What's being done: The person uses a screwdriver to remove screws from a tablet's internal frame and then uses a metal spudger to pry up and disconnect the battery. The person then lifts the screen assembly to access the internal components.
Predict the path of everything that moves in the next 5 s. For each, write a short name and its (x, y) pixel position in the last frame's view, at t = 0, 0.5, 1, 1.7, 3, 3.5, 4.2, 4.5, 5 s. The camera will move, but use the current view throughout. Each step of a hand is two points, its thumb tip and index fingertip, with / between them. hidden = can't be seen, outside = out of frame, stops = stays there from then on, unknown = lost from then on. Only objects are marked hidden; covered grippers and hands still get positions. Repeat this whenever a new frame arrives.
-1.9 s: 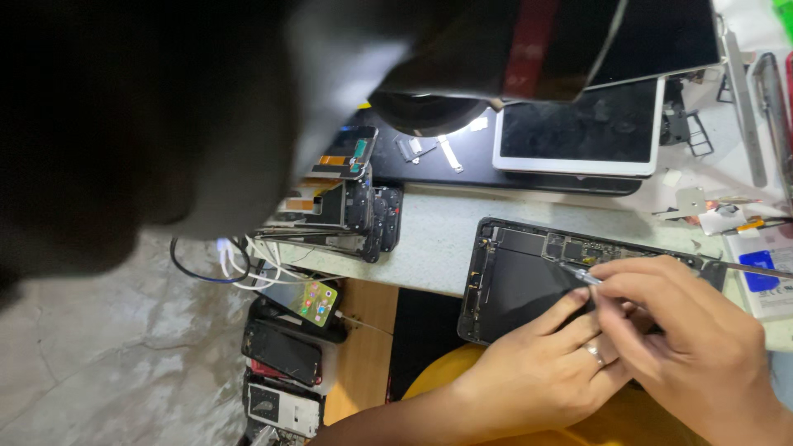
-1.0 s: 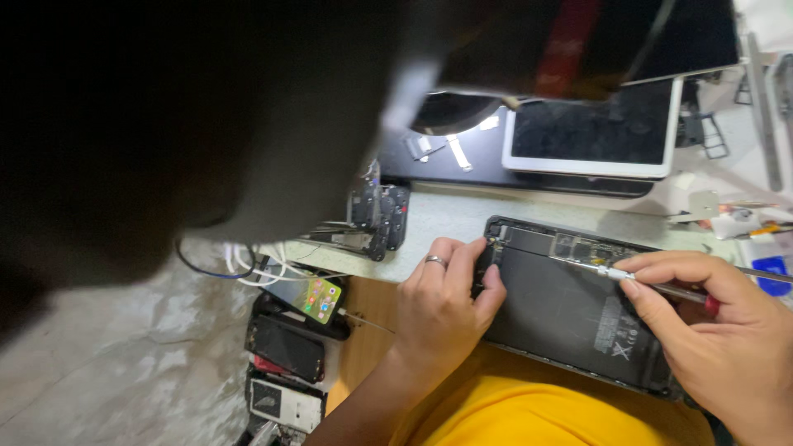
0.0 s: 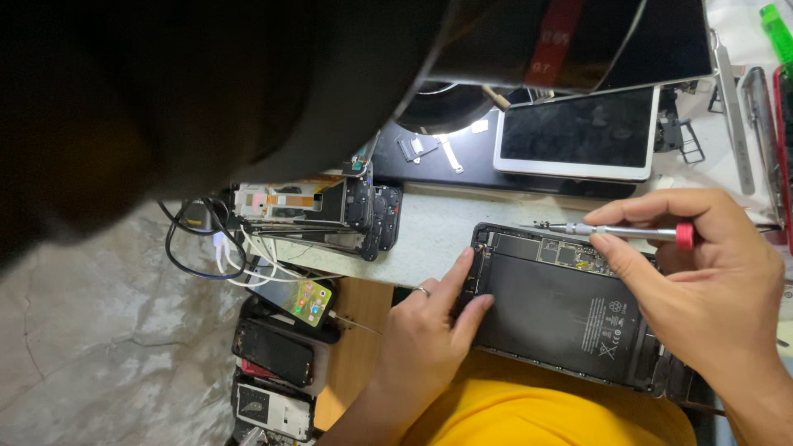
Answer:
silver screwdriver with red cap: (607, 230) (574, 233) (543, 243) (511, 237) hidden hidden hidden hidden hidden
left hand: (488, 302)/(470, 250) (488, 296)/(479, 248) (491, 294)/(482, 247) (485, 294)/(477, 245) (480, 290)/(472, 248) (498, 348)/(482, 257) (495, 351)/(472, 245) (494, 346)/(468, 249) (491, 342)/(485, 288)
right hand: (604, 239)/(633, 208) (570, 246)/(588, 198) (536, 259)/(541, 209) (512, 253)/(505, 213) (494, 254)/(499, 241) (479, 265)/(468, 249) (496, 259)/(484, 238) (491, 250)/(485, 234) (512, 238)/(508, 229)

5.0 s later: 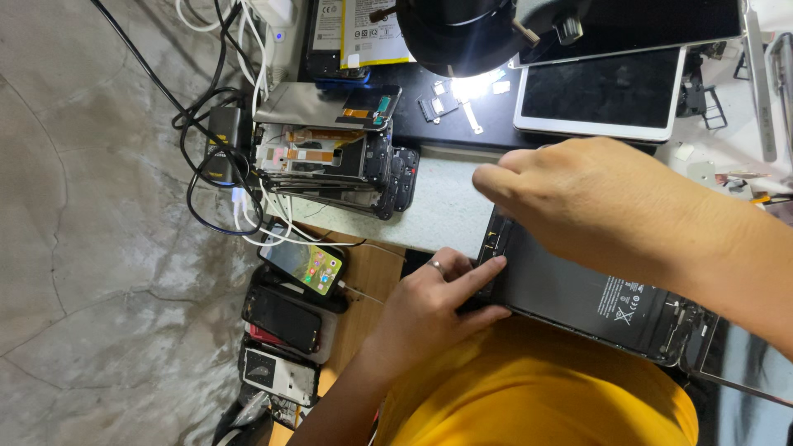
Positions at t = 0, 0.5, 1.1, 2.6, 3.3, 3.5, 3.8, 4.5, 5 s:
silver screwdriver with red cap: hidden hidden hidden (623, 239) (622, 257) (619, 256) (620, 257) (601, 257) (610, 245)
opened tablet with exposed battery: (580, 282) (578, 285) (581, 280) (589, 268) (611, 276) (611, 276) (611, 276) (611, 276) (589, 268)
left hand: (503, 316)/(500, 261) (497, 313)/(514, 303) (505, 306)/(512, 292) (512, 239)/(507, 236) (666, 211)/(672, 198) outside outside (501, 217)/(486, 198) (509, 218)/(494, 199)
right hand: (532, 208)/(529, 199) (534, 215)/(529, 203) (522, 210)/(538, 198) (624, 242)/(633, 234) (594, 255)/(604, 241) (597, 258)/(607, 244) (600, 258)/(610, 244) (592, 257)/(607, 251) (608, 247)/(619, 239)

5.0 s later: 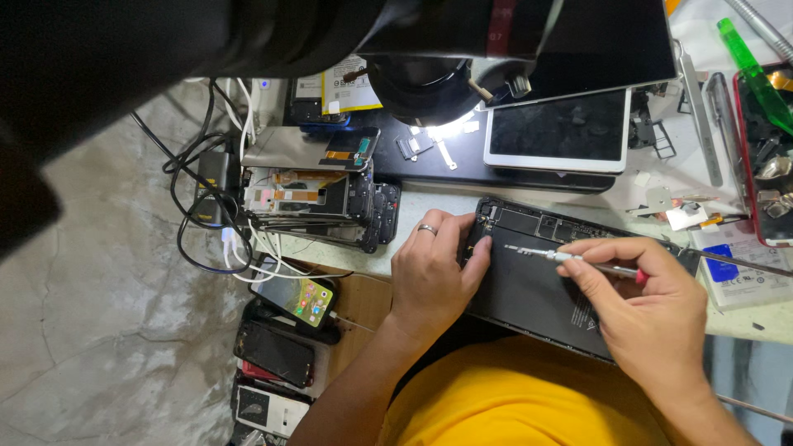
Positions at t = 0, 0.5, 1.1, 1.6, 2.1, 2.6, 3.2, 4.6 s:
silver screwdriver with red cap: (577, 260) (586, 219) (585, 199) (610, 210) (646, 220) (726, 259) (733, 279) (751, 275)
opened tablet with exposed battery: (560, 282) (562, 278) (562, 276) (565, 279) (570, 276) (578, 276) (578, 276) (588, 271)
left hand: (485, 238)/(471, 221) (484, 236)/(473, 215) (483, 237)/(472, 216) (484, 237)/(474, 219) (485, 236)/(477, 218) (489, 234)/(481, 214) (490, 234)/(482, 216) (497, 232)/(494, 208)
right hand: (576, 263)/(585, 254) (580, 223)/(590, 208) (581, 206)/(591, 186) (609, 218)/(615, 197) (642, 225)/(651, 201) (711, 258)/(727, 245) (726, 280)/(740, 263) (745, 283)/(761, 272)

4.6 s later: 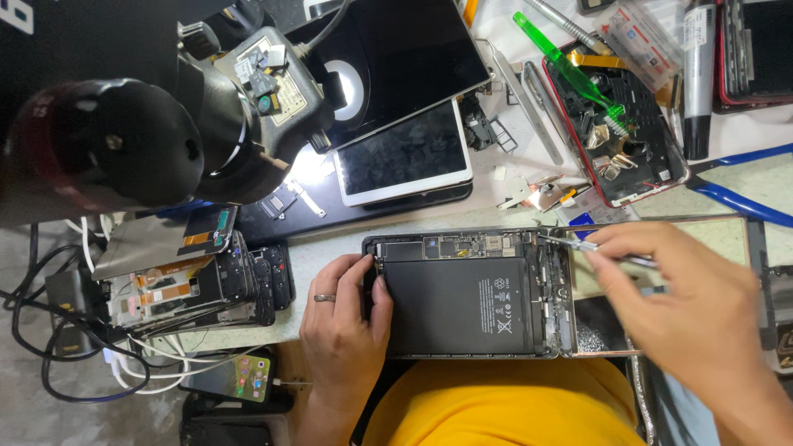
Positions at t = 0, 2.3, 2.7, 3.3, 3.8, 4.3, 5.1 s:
silver screwdriver with red cap: (601, 250) (555, 286) (577, 280) (549, 285) (573, 273) (590, 269) (583, 237)
left hand: (378, 279)/(365, 259) (378, 282)/(369, 259) (380, 281)/(368, 259) (381, 281)/(370, 259) (379, 282)/(370, 259) (386, 286)/(371, 261) (446, 379)/(402, 276)
right hand: (599, 259)/(607, 245) (579, 306)/(566, 272) (600, 309)/(589, 277) (533, 292)/(553, 267) (551, 280)/(570, 268) (594, 287)/(593, 259) (586, 251)/(585, 218)

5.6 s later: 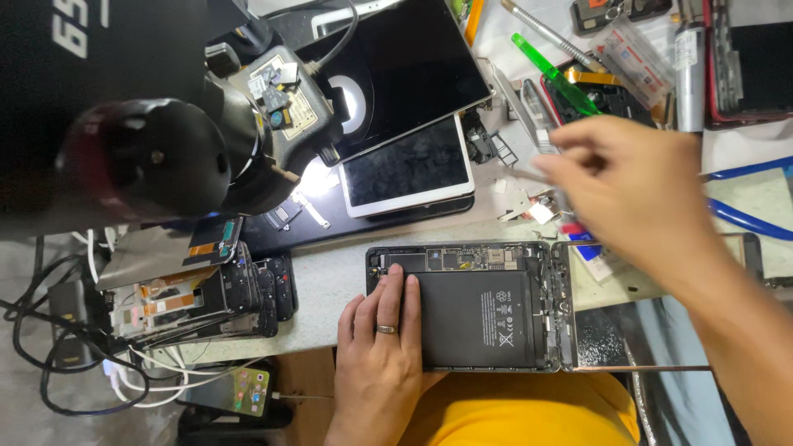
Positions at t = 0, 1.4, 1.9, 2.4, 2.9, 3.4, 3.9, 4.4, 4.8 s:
silver screwdriver with red cap: (558, 192) (532, 104) stops
metal tweezers (prying tool): (517, 105) (543, 123) (548, 264) stops
right hand: (543, 164)/(554, 139) (543, 98)/(558, 99) (589, 287)/(583, 258) (604, 309)/(563, 264) (596, 306)/(555, 261) (580, 305)/(551, 264) (582, 296)/(557, 262) (585, 301)/(557, 264) (590, 303)/(564, 263)

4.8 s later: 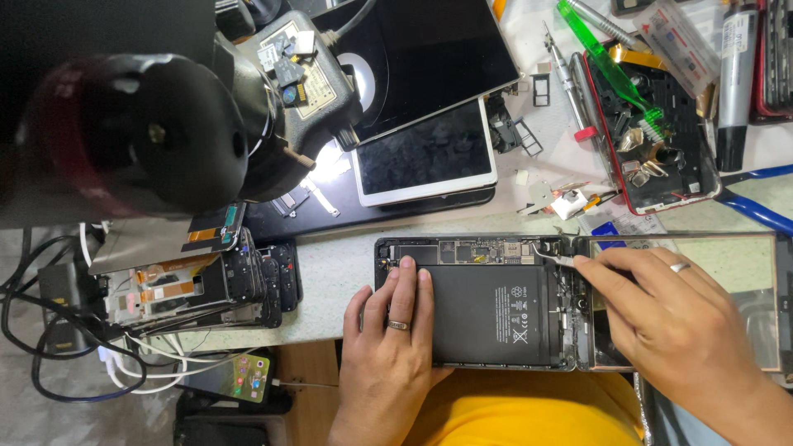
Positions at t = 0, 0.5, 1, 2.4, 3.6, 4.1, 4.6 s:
metal tweezers (prying tool): (579, 263) (579, 259) (590, 256) (589, 260) (556, 273) (542, 263) (535, 269)
left hand: (449, 374)/(425, 273) (448, 374)/(426, 275) (450, 377)/(426, 273) (453, 376)/(427, 272) (470, 378)/(448, 281) (462, 377)/(447, 283) (460, 380)/(447, 281)
right hand: (610, 300)/(585, 258) (612, 297)/(582, 254) (622, 288)/(600, 254) (614, 290)/(596, 258) (576, 298)/(565, 266) (593, 293)/(549, 254) (575, 309)/(543, 264)

